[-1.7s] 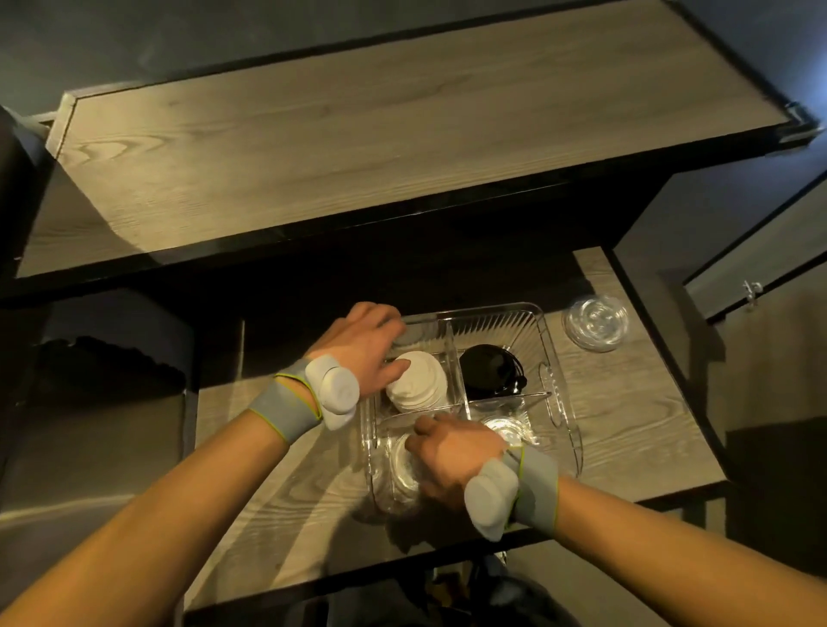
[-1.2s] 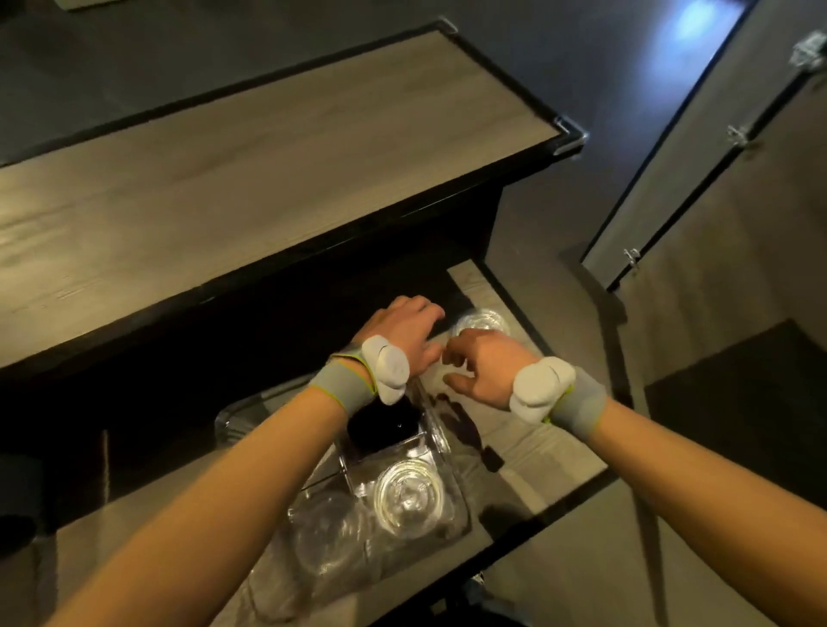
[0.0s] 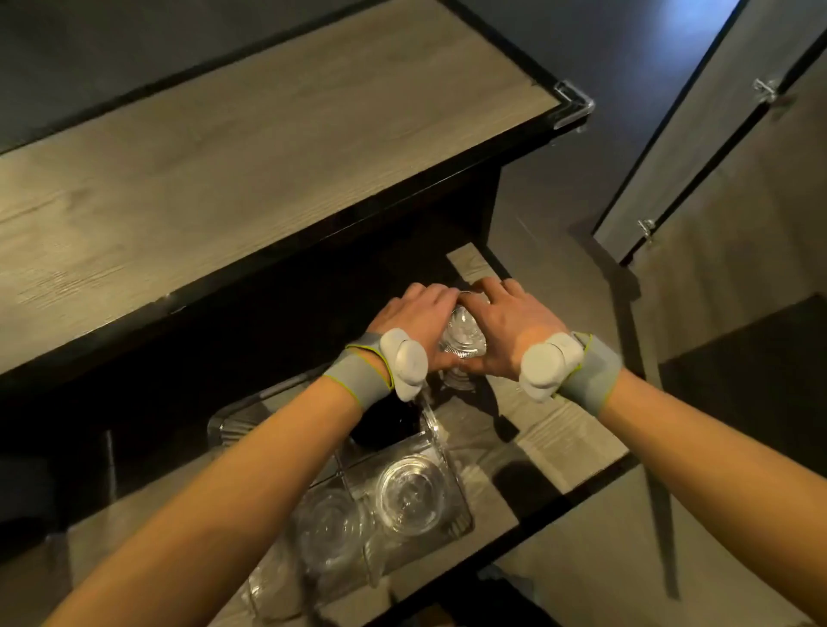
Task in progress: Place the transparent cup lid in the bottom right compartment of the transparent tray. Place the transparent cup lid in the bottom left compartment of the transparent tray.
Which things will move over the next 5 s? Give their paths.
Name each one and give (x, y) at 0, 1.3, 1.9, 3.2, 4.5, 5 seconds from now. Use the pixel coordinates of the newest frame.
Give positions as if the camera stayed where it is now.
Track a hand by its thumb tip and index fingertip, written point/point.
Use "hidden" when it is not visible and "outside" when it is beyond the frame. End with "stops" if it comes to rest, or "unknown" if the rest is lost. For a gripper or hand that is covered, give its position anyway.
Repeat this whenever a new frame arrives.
transparent cup lid: (463, 328) (312, 547) (332, 534) (332, 534) hidden hidden
transparent cup lid: hidden (479, 326) (479, 326) (484, 325) (314, 543) (319, 543)
left hand: (463, 359)/(459, 288) (247, 460)/(255, 413) (318, 410)/(320, 368) (478, 349)/(474, 295) (243, 492)/(236, 436) (282, 448)/(277, 396)
right hand: (453, 367)/(457, 294) (309, 545)/(310, 509) (307, 526)/(306, 498) (471, 353)/(485, 302) (319, 584)/(296, 522) (319, 573)/(304, 527)

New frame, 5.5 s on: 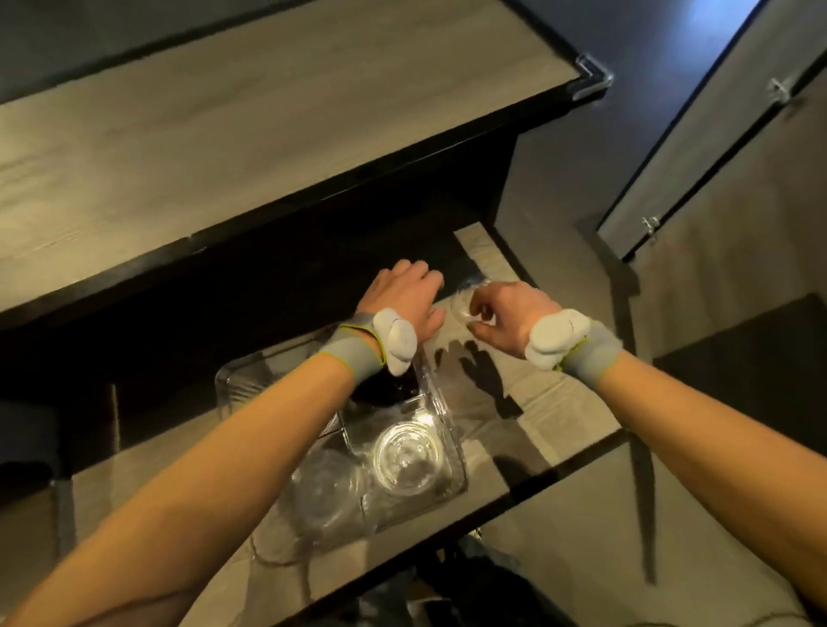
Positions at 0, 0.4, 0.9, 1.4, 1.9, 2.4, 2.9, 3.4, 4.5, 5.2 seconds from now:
transparent cup lid: (473, 300) (478, 305) (482, 299) (453, 337) (392, 468) (399, 462) (404, 455) stops
transparent cup lid: hidden hidden hidden hidden (478, 304) (478, 304) (478, 304) (481, 308) (367, 357) (297, 513)
left hand: (443, 309)/(436, 285) (472, 319)/(467, 283) (472, 314)/(472, 277) (444, 372)/(441, 298) (335, 387)/(330, 331) (344, 396)/(340, 344) (448, 330)/(449, 294) (473, 334)/(475, 291) (371, 380)/(353, 312) (258, 448)/(252, 409)
right hand: (469, 325)/(473, 312) (473, 328)/(484, 284) (467, 324)/(484, 278) (435, 386)/(444, 300) (399, 508)/(396, 445) (404, 475)/(399, 441) (444, 366)/(442, 338) (487, 348)/(483, 292) (363, 401)/(353, 321) (317, 537)/(296, 488)

